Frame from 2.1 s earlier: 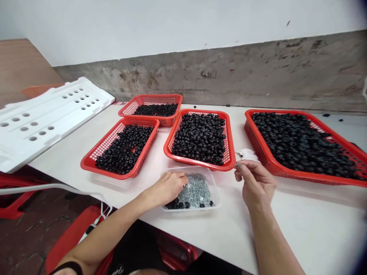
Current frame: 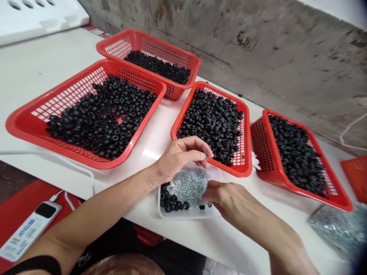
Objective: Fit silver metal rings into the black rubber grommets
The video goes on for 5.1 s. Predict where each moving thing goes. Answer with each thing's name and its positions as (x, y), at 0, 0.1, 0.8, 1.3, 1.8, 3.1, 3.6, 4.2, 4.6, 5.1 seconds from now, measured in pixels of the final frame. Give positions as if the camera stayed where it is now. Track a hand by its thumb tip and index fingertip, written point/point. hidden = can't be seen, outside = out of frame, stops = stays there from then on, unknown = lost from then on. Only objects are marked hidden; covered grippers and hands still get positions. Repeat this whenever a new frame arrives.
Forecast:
black rubber grommet: (202, 207) (202, 207) (190, 224) (188, 210) hidden (213, 161) (214, 164) (216, 168) (217, 171) hidden
left hand: (206, 157)/(210, 155) (207, 157)/(211, 155) (208, 157)/(213, 156) (210, 158)/(215, 157) (218, 158)/(215, 159) (216, 164)/(218, 151) (223, 172)/(226, 166) (218, 175)/(223, 173) (217, 173)/(222, 171) (221, 174)/(222, 171)
right hand: (212, 194)/(212, 208) (211, 197)/(211, 212) (196, 221)/(192, 224) (195, 214)/(186, 208) (219, 163)/(211, 150) (217, 169)/(218, 157) (215, 171)/(228, 159) (210, 172)/(219, 158) (219, 172)/(215, 163) (220, 171)/(218, 164)

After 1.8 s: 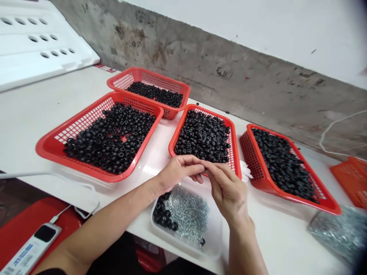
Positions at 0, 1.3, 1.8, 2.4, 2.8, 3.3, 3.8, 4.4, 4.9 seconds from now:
black rubber grommet: hidden (205, 171) (206, 174) (208, 177) (209, 179) hidden hidden (209, 180) (213, 183)
left hand: (207, 167)/(206, 169) (207, 173)/(208, 162) (213, 179)/(215, 174) (209, 183)/(214, 180) (209, 181)/(213, 179) (211, 181)/(213, 179) (210, 180)/(214, 179) (213, 179)/(213, 182) (214, 179)/(216, 195)
right hand: (210, 172)/(201, 161) (209, 178)/(208, 167) (208, 179)/(214, 168) (204, 181)/(208, 167) (211, 181)/(206, 172) (212, 179)/(208, 173) (204, 179)/(205, 167) (202, 181)/(207, 167) (205, 184)/(211, 170)

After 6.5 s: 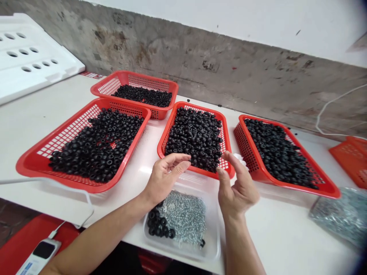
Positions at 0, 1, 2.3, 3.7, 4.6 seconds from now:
black rubber grommet: hidden hidden (187, 224) (174, 210) hidden
left hand: (190, 163)/(192, 159) (187, 162)/(190, 160) (191, 226)/(185, 197) (169, 215)/(180, 200) (171, 221)/(189, 212)
right hand: (219, 168)/(229, 156) (174, 232)/(171, 237) (195, 224)/(184, 213) (187, 219)/(182, 212) (178, 223)/(174, 208)

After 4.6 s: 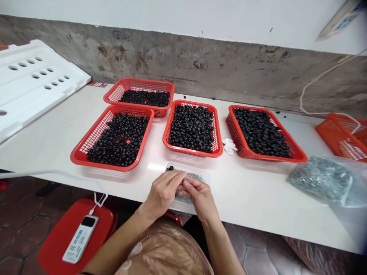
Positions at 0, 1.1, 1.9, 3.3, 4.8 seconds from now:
left hand: (178, 180)/(188, 173) (181, 189)/(187, 185) (185, 192)/(188, 187) (183, 184)/(183, 181) (182, 185)/(182, 182)
right hand: (182, 182)/(179, 176) (181, 190)/(183, 165) (185, 192)/(180, 178) (203, 195)/(203, 200) (201, 199)/(203, 201)

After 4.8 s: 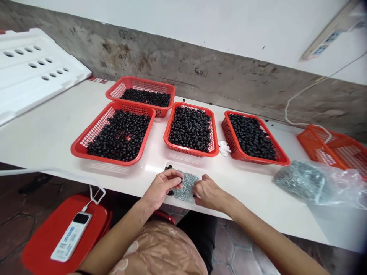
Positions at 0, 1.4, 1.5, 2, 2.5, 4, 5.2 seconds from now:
left hand: (183, 179)/(183, 177) (186, 175)/(187, 171) (186, 175)/(185, 169) (186, 174)/(182, 166) (185, 177)/(182, 167) (185, 175)/(184, 171) (186, 176)/(188, 179)
right hand: (198, 195)/(200, 196) (192, 173)/(188, 174) (192, 174)/(187, 175) (191, 175)/(184, 172) (189, 175)/(184, 174) (187, 174)/(182, 173) (183, 177)/(182, 167)

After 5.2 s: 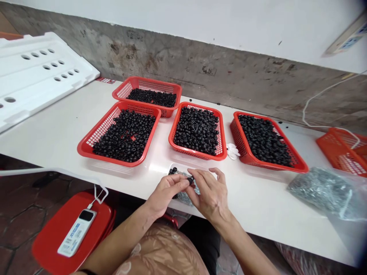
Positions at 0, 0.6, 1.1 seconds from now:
left hand: (191, 181)/(193, 185) (191, 182)/(193, 186) (174, 173)/(176, 170)

